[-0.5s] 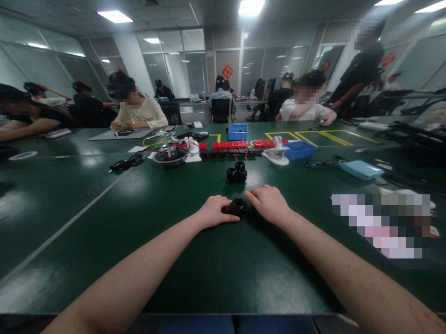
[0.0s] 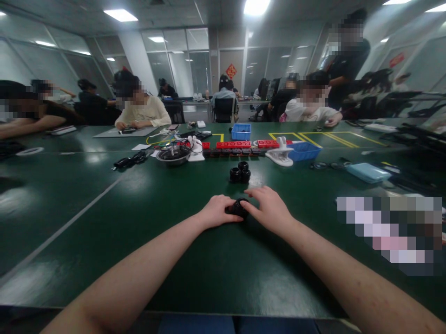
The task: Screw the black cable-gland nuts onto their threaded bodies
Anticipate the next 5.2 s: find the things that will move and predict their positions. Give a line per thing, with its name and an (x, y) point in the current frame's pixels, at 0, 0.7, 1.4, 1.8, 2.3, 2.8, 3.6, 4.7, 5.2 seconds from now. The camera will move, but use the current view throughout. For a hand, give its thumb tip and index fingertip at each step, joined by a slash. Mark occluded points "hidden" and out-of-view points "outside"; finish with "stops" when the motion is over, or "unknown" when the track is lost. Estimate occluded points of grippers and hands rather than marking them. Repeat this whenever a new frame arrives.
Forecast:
right hand: (242, 201)/(244, 196) (238, 209)/(243, 204) (239, 209)/(240, 203) (234, 214)/(231, 206) (241, 204)/(245, 213) (244, 198)/(244, 188) (237, 207)/(239, 202) (236, 210)/(235, 206) (234, 217)/(237, 225)

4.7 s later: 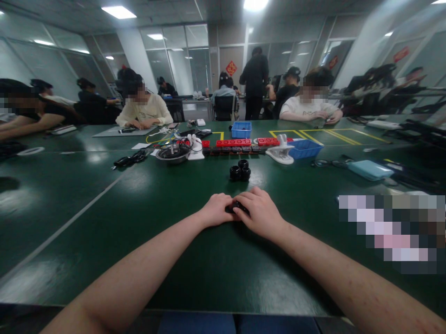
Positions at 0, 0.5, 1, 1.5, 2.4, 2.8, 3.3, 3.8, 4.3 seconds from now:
right hand: (236, 208)/(235, 204) (234, 216)/(237, 223) (242, 198)/(251, 207) (239, 207)/(239, 199) (240, 206)/(239, 199) (239, 206)/(239, 200) (237, 210)/(235, 202) (231, 220)/(231, 221) (242, 197)/(250, 207)

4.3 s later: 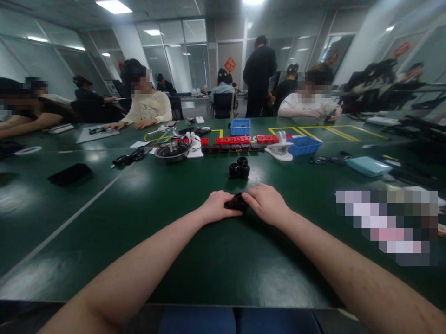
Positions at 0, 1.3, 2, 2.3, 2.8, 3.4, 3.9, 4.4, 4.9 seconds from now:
right hand: (241, 194)/(249, 203) (239, 200)/(238, 198) (239, 201)/(236, 196) (236, 204)/(233, 198) (233, 209)/(229, 205) (237, 202)/(245, 213) (240, 197)/(248, 203) (238, 200)/(240, 189) (238, 203)/(241, 199)

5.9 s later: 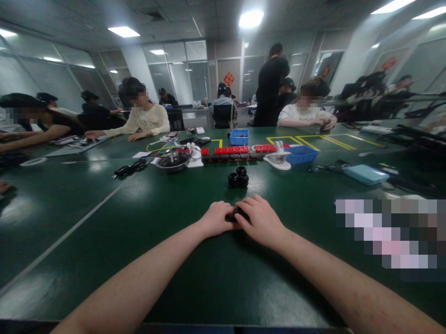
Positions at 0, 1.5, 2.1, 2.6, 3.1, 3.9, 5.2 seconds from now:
right hand: (237, 215)/(236, 210) (243, 202)/(243, 196) (238, 212)/(239, 206) (238, 212)/(240, 209) (238, 213)/(239, 209) (233, 222)/(230, 217) (242, 203)/(242, 199)

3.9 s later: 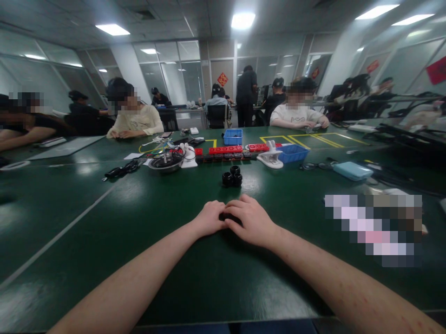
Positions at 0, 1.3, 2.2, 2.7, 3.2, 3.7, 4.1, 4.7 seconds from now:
right hand: (226, 220)/(224, 216) (235, 201)/(235, 198) (230, 212)/(228, 208) (231, 212)/(230, 205) (228, 217)/(224, 212) (225, 221)/(235, 230) (240, 196)/(244, 188) (235, 215)/(230, 199)

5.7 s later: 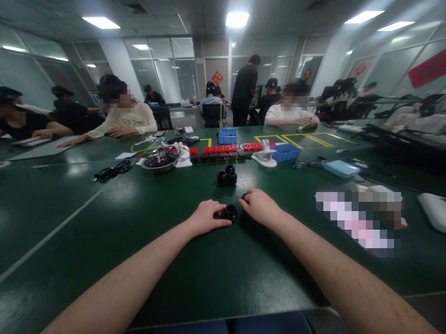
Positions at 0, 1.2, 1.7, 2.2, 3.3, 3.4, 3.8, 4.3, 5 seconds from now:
black cable-gland nut: (245, 198) (244, 208) (246, 212) stops
black threaded cable-gland body: (229, 213) (229, 213) (227, 211) (231, 208) (268, 177) (271, 176) (290, 173) (291, 176) (281, 173)
left hand: (231, 223)/(228, 213) (232, 223)/(229, 212) (232, 222)/(226, 214) (233, 218)/(221, 187) (237, 232)/(230, 196) (236, 233)/(230, 197) (236, 232)/(231, 200) (236, 232)/(231, 202) (235, 231)/(231, 205)
right hand: (239, 199)/(244, 206) (242, 204)/(249, 211) (230, 214)/(228, 203) (229, 210)/(232, 204) (263, 178)/(269, 177) (267, 175)/(274, 176) (285, 172)/(293, 174) (284, 178)/(299, 174) (287, 180)/(292, 181)

